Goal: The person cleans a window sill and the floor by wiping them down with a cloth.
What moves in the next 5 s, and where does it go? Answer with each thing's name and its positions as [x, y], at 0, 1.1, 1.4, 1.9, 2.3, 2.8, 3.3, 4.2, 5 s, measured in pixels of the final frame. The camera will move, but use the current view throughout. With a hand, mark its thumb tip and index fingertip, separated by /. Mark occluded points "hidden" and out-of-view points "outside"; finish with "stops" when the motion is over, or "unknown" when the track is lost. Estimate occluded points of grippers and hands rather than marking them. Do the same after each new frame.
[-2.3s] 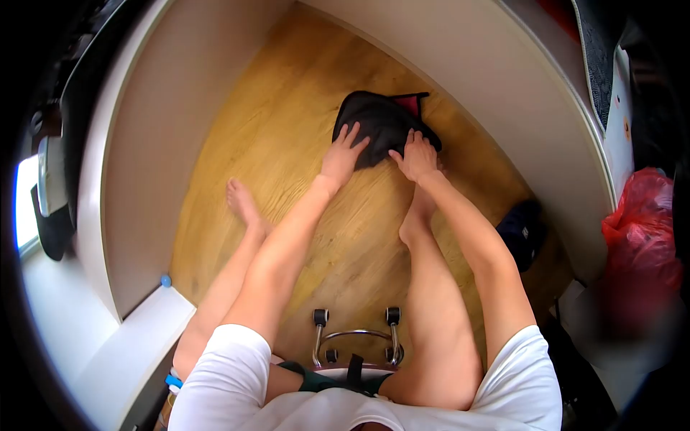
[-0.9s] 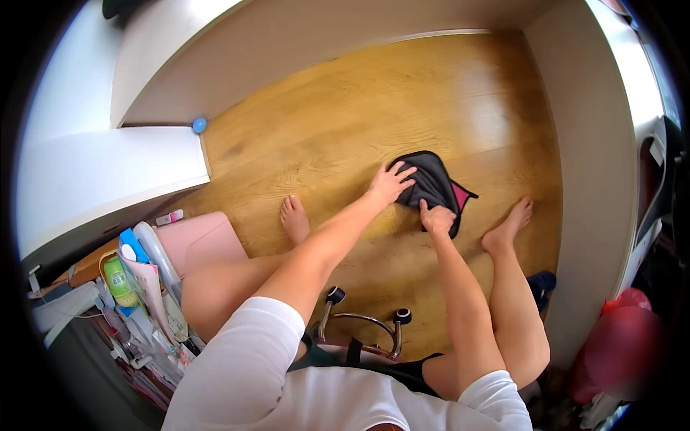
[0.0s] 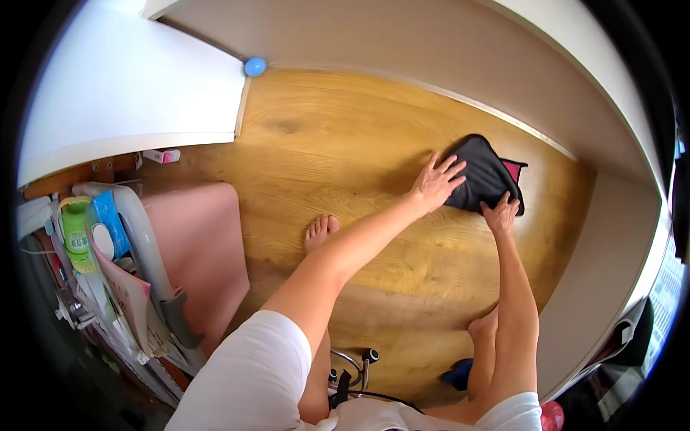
black and pink cleaning cloth: [482, 175] [294, 83] [291, 85] [270, 124] [261, 175] [276, 196] [388, 163] [427, 236] [398, 321]
small blue ball: [254, 67] [254, 67] [254, 67] [241, 102] [233, 132] [250, 146] stops
left hand: [448, 193]/[461, 178] [256, 105]/[252, 92] [253, 118]/[250, 105] [264, 171]/[256, 164] [283, 210]/[274, 215] [307, 190]/[311, 203] [407, 210]/[404, 207] [399, 256]/[402, 246] [378, 313]/[379, 311]
right hand: [481, 203]/[511, 191] [388, 189]/[394, 147] [387, 188]/[395, 146] [386, 188]/[395, 147] [387, 188]/[395, 147] [388, 186]/[395, 146] [360, 185]/[342, 171] [432, 237]/[452, 218] [393, 331]/[412, 321]

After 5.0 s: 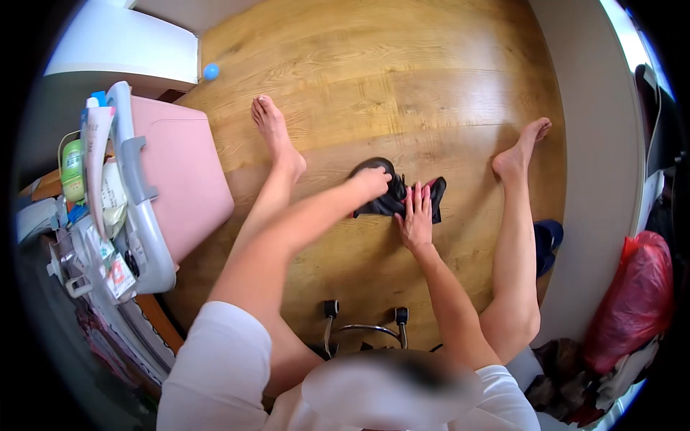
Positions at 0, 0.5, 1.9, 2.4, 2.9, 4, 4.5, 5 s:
black and pink cleaning cloth: [397, 196] [394, 240] [261, 167] [295, 151] [357, 161] [392, 180] [392, 175] [433, 167]
left hand: [371, 195]/[372, 193] [376, 243]/[376, 239] [264, 210]/[248, 196] [289, 180]/[283, 171] [334, 186]/[336, 179] [359, 199]/[362, 190] [354, 203]/[361, 188] [433, 213]/[425, 194]
right hand: [397, 213]/[411, 186] [393, 259]/[409, 235] [272, 178]/[264, 166] [307, 161]/[304, 150] [372, 175]/[371, 163] [401, 207]/[404, 183] [401, 183]/[403, 178] [450, 171]/[446, 157]

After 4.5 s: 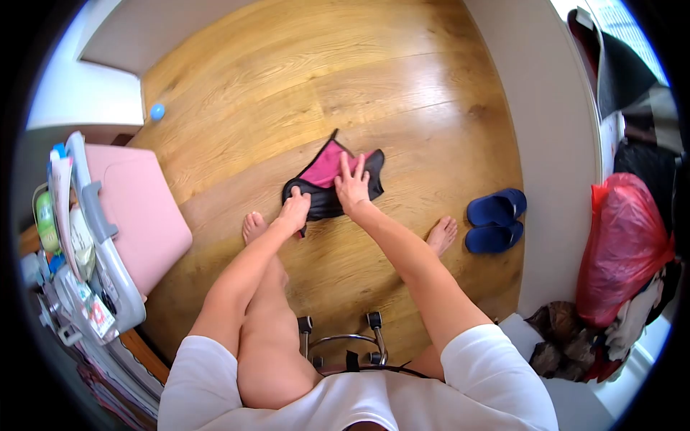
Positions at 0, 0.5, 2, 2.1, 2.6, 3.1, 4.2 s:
black and pink cleaning cloth: [331, 181] [369, 164] [428, 182] [432, 181] [430, 177] [419, 178] [412, 190]
left hand: [300, 215]/[304, 200] [379, 210]/[368, 192] [449, 154]/[452, 148] [446, 157]/[450, 154] [422, 184]/[433, 175] [414, 171]/[411, 171] [406, 191]/[405, 179]
right hand: [341, 187]/[342, 181] [387, 165]/[379, 153] [424, 180]/[424, 170] [432, 188]/[432, 177] [450, 193]/[458, 186] [419, 203]/[420, 189] [494, 217]/[506, 211]

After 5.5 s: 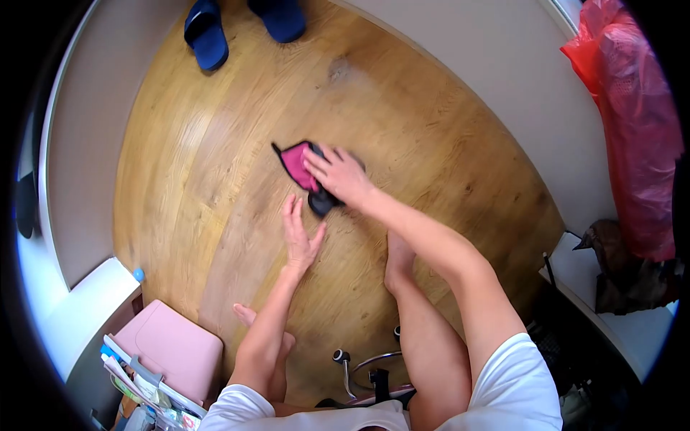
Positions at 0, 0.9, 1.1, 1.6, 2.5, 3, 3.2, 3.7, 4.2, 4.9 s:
black and pink cleaning cloth: [315, 175] [481, 126] [521, 187] [488, 202] [481, 178] [488, 175] [490, 176] [490, 175] [417, 196] [325, 268]
left hand: [325, 226]/[302, 199] [335, 231]/[312, 195] [334, 231]/[312, 195] [333, 230]/[311, 192] [385, 212]/[382, 189] [432, 208]/[435, 181] [433, 212]/[435, 183] [429, 241]/[432, 208] [393, 236]/[393, 222] [300, 290]/[299, 282]
right hand: [325, 176]/[308, 158] [479, 148]/[481, 112] [511, 193]/[522, 165] [470, 204]/[491, 182] [488, 182]/[482, 164] [497, 172]/[489, 162] [501, 171]/[491, 163] [496, 172]/[489, 165] [425, 189]/[408, 185] [333, 253]/[320, 249]

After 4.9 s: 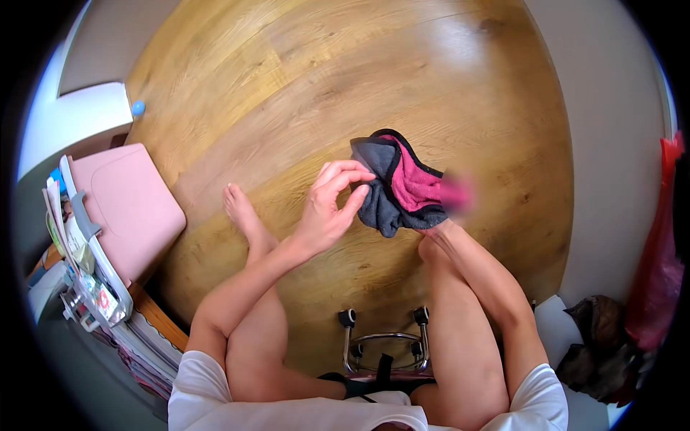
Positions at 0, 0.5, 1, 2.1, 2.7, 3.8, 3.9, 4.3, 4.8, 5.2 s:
black and pink cleaning cloth: [399, 183] [367, 174] [351, 170] [400, 91] [381, 190] [381, 309] [380, 312] [377, 313] [383, 314] [400, 288]
left hand: [365, 190]/[369, 180] [333, 172]/[331, 172] [293, 180]/[293, 175] [381, 114]/[392, 88] [348, 227]/[370, 203] [363, 332]/[373, 316] [364, 334]/[372, 318] [367, 336]/[373, 321] [371, 334]/[378, 320] [384, 313]/[396, 297]
right hand: [410, 173]/[391, 163] [397, 154]/[363, 161] [414, 194]/[416, 183] [450, 111]/[429, 87] [418, 212]/[405, 183] [403, 325]/[397, 313] [403, 326]/[397, 313] [407, 327]/[397, 314] [410, 326]/[397, 319] [422, 295]/[410, 285]

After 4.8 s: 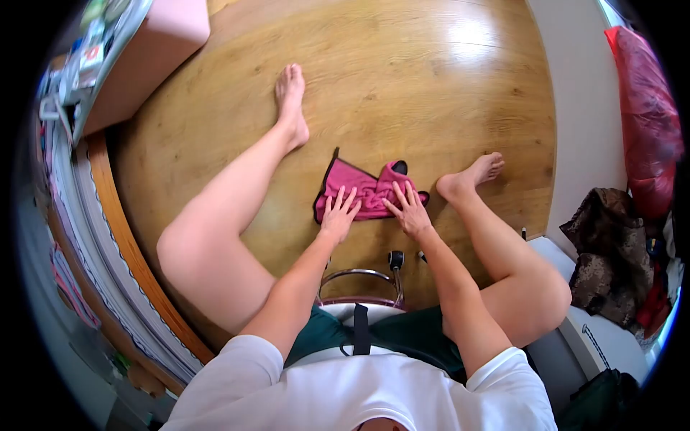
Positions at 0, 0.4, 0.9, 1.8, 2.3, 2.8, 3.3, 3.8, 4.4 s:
black and pink cleaning cloth: [368, 191] [392, 154] [424, 105] [460, 84] [511, 137] [528, 227] stops
left hand: [346, 224]/[358, 202] [370, 186]/[387, 165] [413, 138]/[425, 115] [450, 107]/[462, 86] [502, 151]/[515, 139] [519, 224]/[526, 224] [511, 226]/[515, 229] [510, 214]/[514, 218] [513, 213]/[515, 216]
right hand: [397, 213]/[383, 198] [416, 167]/[404, 150] [445, 113]/[434, 100] [480, 93]/[474, 78] [526, 155]/[527, 141] [522, 254]/[536, 243] [519, 246]/[530, 258] [512, 245]/[531, 247] [518, 244]/[527, 255]

